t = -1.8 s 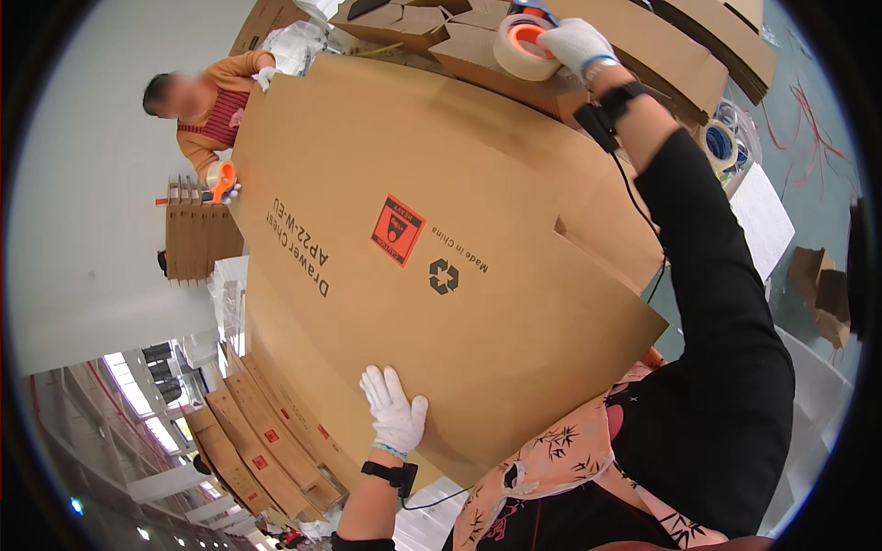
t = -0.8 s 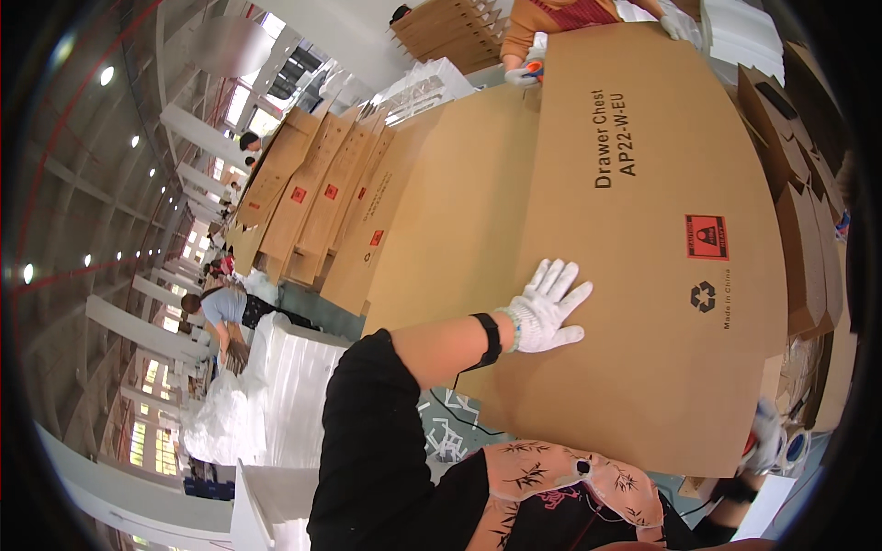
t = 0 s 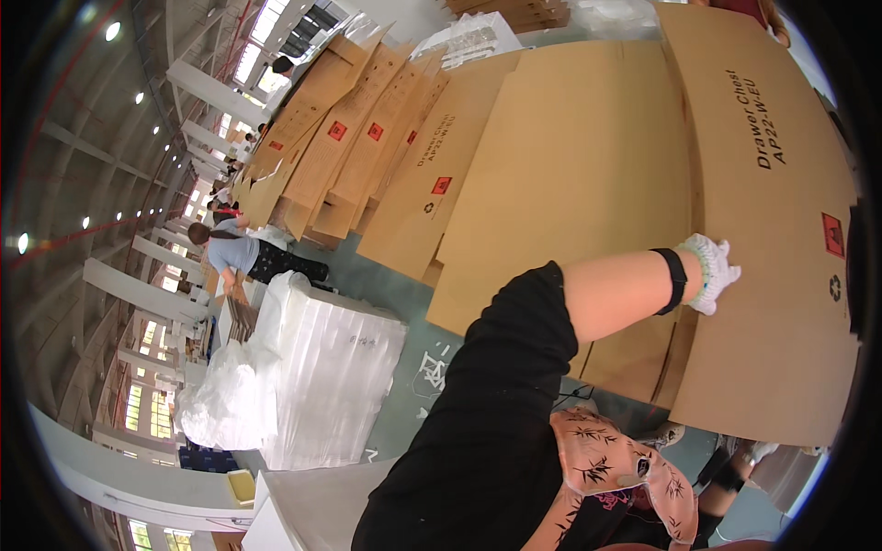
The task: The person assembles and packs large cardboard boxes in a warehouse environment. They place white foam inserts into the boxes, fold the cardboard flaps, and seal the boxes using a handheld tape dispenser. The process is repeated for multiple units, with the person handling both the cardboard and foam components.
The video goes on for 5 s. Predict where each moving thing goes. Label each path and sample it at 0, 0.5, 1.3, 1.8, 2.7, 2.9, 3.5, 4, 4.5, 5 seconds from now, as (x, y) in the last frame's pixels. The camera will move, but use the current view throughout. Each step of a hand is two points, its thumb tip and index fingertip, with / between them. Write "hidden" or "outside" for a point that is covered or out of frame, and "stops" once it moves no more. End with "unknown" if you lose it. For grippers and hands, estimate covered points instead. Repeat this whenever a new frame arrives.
large cardboard box: (765, 234) (749, 212) (760, 230) (748, 223) (785, 206) (792, 192) (739, 188) (758, 198) (754, 196) (747, 187)
left hand: (707, 309)/(733, 269) (708, 318)/(733, 273) (714, 312)/(731, 264) (698, 317)/(708, 266) (672, 368)/(653, 358) (593, 368)/(572, 346) (487, 351)/(501, 348) (539, 374)/(549, 372) (617, 332)/(606, 324) (602, 269)/(601, 266)
right hand: (781, 410)/(780, 392) (643, 297)/(646, 288) (677, 476)/(681, 457) unknown

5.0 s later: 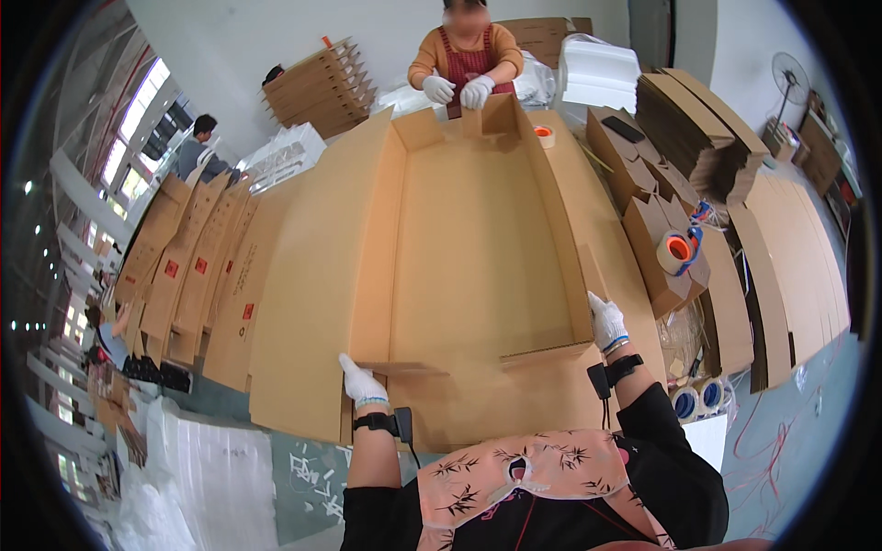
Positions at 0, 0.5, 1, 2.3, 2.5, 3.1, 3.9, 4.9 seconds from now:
large cardboard box: (469, 248) (457, 261) (449, 243) (479, 248) (481, 244) (481, 245) (474, 241) (489, 248)
small folded cardboard piece: (591, 275) (573, 242) (378, 326) hidden hidden hidden hidden hidden
long cardboard strip: (726, 296) (726, 296) (726, 296) (726, 296) (726, 296) (733, 293) (481, 298) (481, 354)
left hand: (337, 356)/(351, 352) (357, 349)/(372, 356) (367, 344)/(379, 345) (338, 345)/(343, 345) (336, 348)/(341, 344) (338, 347)/(340, 341) (349, 350)/(353, 346) (389, 365)/(378, 345)
right hand: (590, 302)/(589, 298) (607, 226)/(594, 226) (368, 342)/(393, 345) (697, 284)/(707, 273) (724, 325)/(740, 327) (748, 346)/(749, 347) (596, 301)/(579, 283) (597, 430)/(597, 416)

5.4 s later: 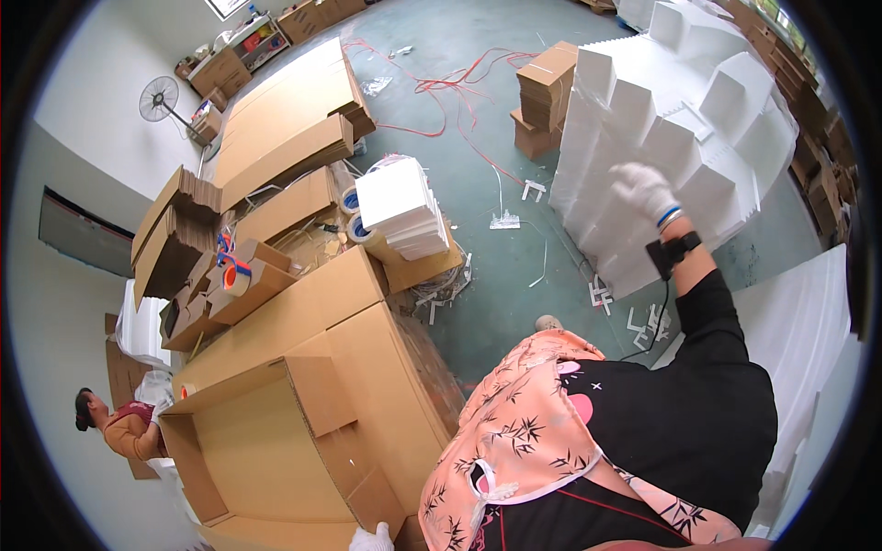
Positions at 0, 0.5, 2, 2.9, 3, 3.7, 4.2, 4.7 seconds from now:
large cardboard box: (255, 455) (261, 449) (279, 501) (257, 491) (250, 492) (269, 489) (265, 470) (261, 469)
white foam corner protector: hidden hidden (234, 459) (349, 548) (350, 545) stops
white foam corner protector: hidden hidden (231, 430) (350, 526) (349, 523) (279, 388) stops
left hand: (386, 526)/(373, 531) (377, 526)/(365, 539) (396, 543)/(371, 540) (393, 546)/(372, 549) (394, 547)/(372, 549) (392, 536)/(370, 540) (398, 549)/(376, 548) outside
right hand: (619, 184)/(617, 174) (752, 108)/(762, 106) (200, 399)/(182, 407) (355, 548)/outside (351, 543)/(330, 538) (296, 394)/(288, 397) (372, 222)/(363, 190) (432, 208)/(425, 187)

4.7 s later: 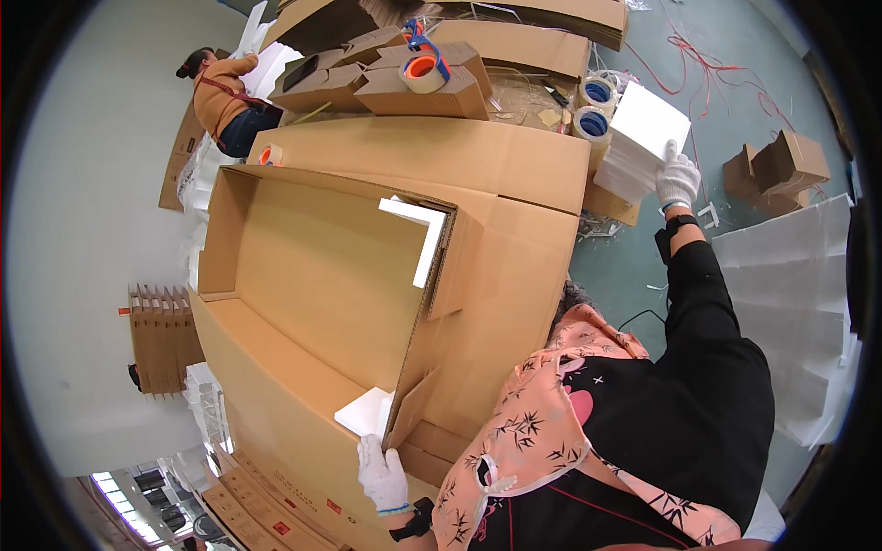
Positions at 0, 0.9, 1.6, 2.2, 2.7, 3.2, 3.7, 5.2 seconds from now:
small flat white foam pad: (650, 121) (398, 344) (398, 333) stops
left hand: (391, 453)/(374, 439) (398, 444)/(381, 433) (425, 428)/(412, 410) (569, 414)/(571, 395) (606, 428)/(601, 410) (589, 410)/(582, 394) (594, 397)/(585, 382) (548, 337)/(532, 350)
right hand: (666, 165)/(673, 142) (418, 312)/(403, 304) (688, 286)/(693, 269) (844, 356)/(846, 337) (839, 359)/(840, 355) (817, 389)/(818, 388) (763, 417)/(763, 412) (606, 36)/(614, 19)

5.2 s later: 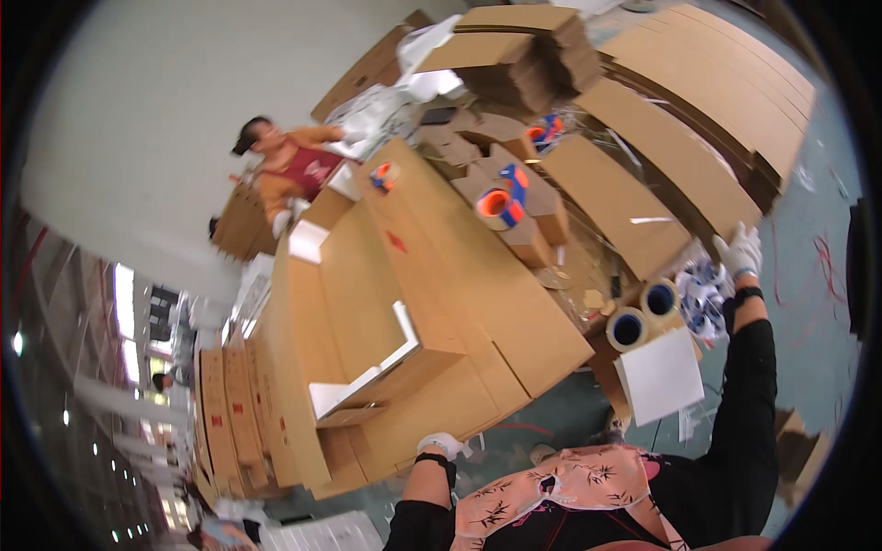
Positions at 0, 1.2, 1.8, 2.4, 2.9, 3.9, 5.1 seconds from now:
long creased cardboard strip: (668, 152) (517, 192) (382, 433) (329, 455) (289, 399) (351, 379) (345, 385)
left hand: (466, 450)/(455, 447) (473, 436)/(474, 429) (324, 479)/(334, 461) (296, 484)/(292, 474) (268, 446)/(267, 439) (320, 393)/(325, 391) (346, 426)/(331, 410)
right hand: (719, 242)/(743, 224) (736, 391)/(728, 382) (501, 474)/(518, 461) (417, 380)/(431, 369) (363, 360)/(355, 349) (406, 329)/(418, 326) (408, 317)/(420, 312)

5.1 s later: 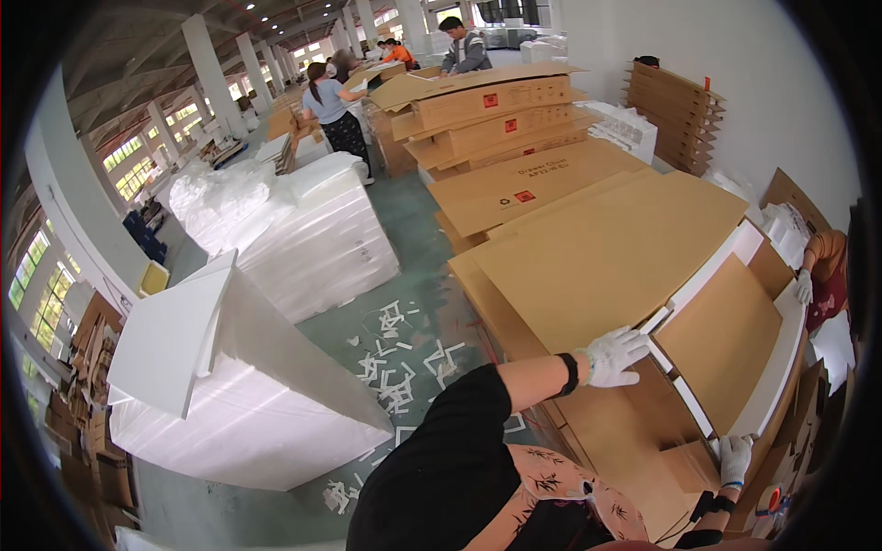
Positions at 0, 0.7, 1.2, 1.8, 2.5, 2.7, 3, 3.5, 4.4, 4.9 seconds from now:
large white foam sheet: (172, 337) (172, 337) (169, 351) (201, 368) (206, 296) (247, 255) (451, 212) (818, 344) (737, 336) (753, 326)
left hand: (634, 378)/(644, 348) (344, 442)/(340, 432) (258, 446)/(242, 428) (224, 393)/(215, 373) (217, 380)/(203, 368) (209, 383)/(190, 368) (256, 380)/(223, 359) (646, 363)/(665, 337) (660, 381)/(664, 371) (660, 377)/(673, 362)
right hand: (728, 440)/(728, 448) (307, 358)/(312, 368) (180, 364)/(187, 368) (245, 382)/(252, 403) (259, 259)/(257, 232) (462, 178)/(471, 161) (684, 334)/(676, 326) (804, 459)/(811, 453) (707, 414)/(722, 387) (724, 410)/(745, 394)

